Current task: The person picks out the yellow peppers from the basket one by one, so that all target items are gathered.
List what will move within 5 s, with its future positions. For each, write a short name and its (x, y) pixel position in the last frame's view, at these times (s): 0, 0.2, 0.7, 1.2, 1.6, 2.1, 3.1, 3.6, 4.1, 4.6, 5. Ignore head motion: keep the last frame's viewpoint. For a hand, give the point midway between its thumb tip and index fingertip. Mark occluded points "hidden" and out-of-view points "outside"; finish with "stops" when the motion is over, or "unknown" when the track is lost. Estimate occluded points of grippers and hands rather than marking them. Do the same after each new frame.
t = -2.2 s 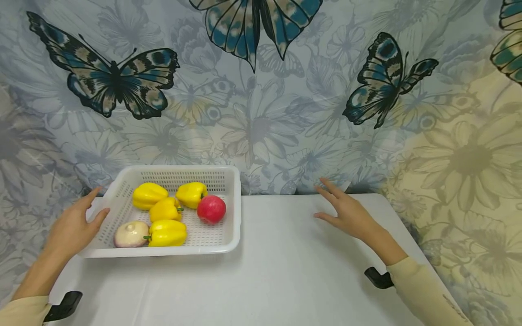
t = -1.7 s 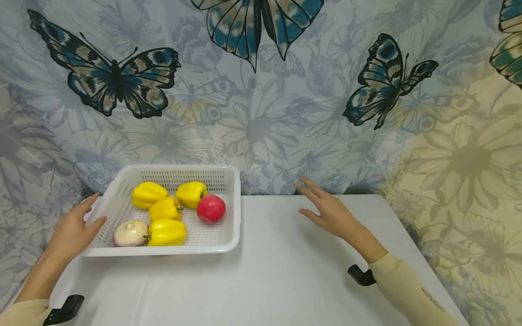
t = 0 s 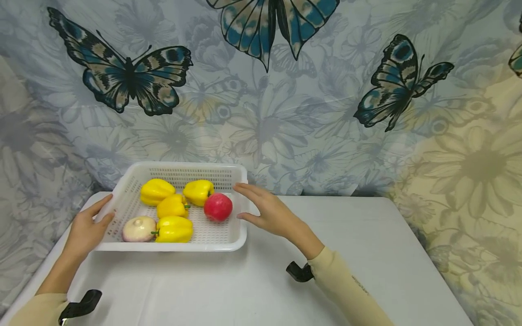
yellow bell pepper: (174, 230) (174, 230) (174, 230) (174, 230) (174, 230) (174, 230) (172, 231) (171, 230) (178, 223) (187, 213) (190, 205)
right hand: (242, 203) (235, 204) (220, 203) (198, 202) (185, 213) (169, 227) (167, 236) (171, 232) (181, 222) (192, 213) (196, 205)

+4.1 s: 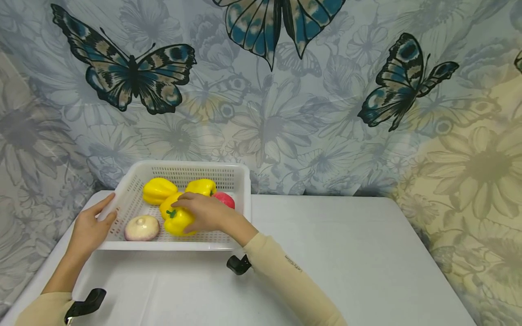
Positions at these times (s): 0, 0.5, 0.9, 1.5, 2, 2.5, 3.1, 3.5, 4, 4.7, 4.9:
yellow bell pepper: (181, 222) (190, 213) (194, 204) (210, 196) (220, 193) (240, 189) (264, 189) (278, 196) (284, 204) stops
right hand: (183, 221) (195, 212) (199, 204) (215, 196) (227, 190) (247, 188) (273, 188) (287, 194) (293, 204) stops

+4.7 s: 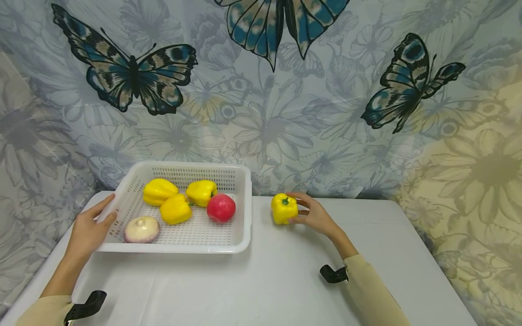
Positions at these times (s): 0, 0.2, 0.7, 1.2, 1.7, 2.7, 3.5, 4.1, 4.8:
right hand: (294, 208) (295, 207) (297, 208) (295, 208) (300, 205) (285, 185) (239, 177) (220, 165) (195, 181)

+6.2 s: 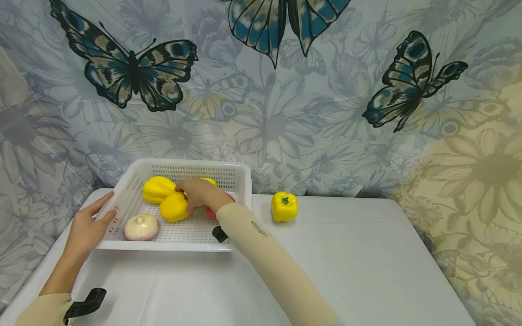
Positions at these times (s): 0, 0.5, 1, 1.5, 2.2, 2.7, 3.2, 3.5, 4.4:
yellow bell pepper: (175, 207) (174, 209) (175, 212) (170, 213) (170, 214) (172, 213) (174, 210) (182, 201) (223, 197)
right hand: (185, 202) (182, 205) (180, 209) (179, 209) (180, 212) (178, 211) (177, 209) (185, 201) (226, 196)

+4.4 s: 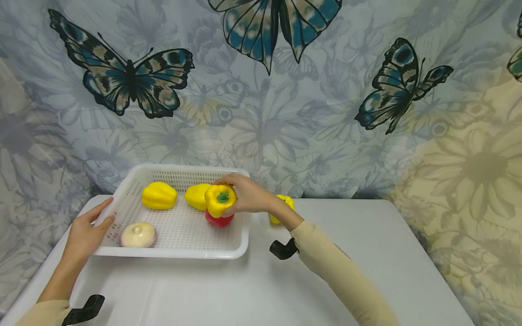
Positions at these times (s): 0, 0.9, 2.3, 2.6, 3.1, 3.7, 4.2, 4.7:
yellow bell pepper: (220, 200) (254, 195) (312, 193) (313, 197) (312, 204) (310, 210) stops
right hand: (223, 199) (257, 196) (317, 193) (320, 197) (317, 204) (316, 209) (318, 208) (317, 204)

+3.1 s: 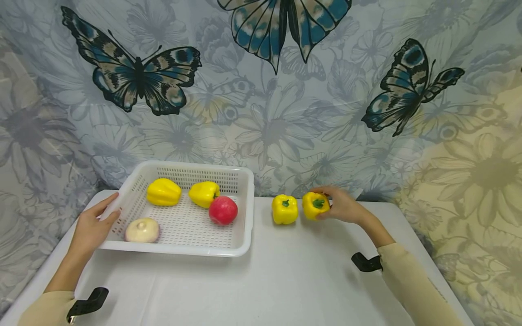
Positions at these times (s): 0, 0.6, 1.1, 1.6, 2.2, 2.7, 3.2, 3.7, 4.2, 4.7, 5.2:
right hand: (321, 206) (320, 210) (322, 209) (322, 205) (318, 190) (303, 181) (275, 179) (249, 179) (236, 179) (219, 184) (216, 187)

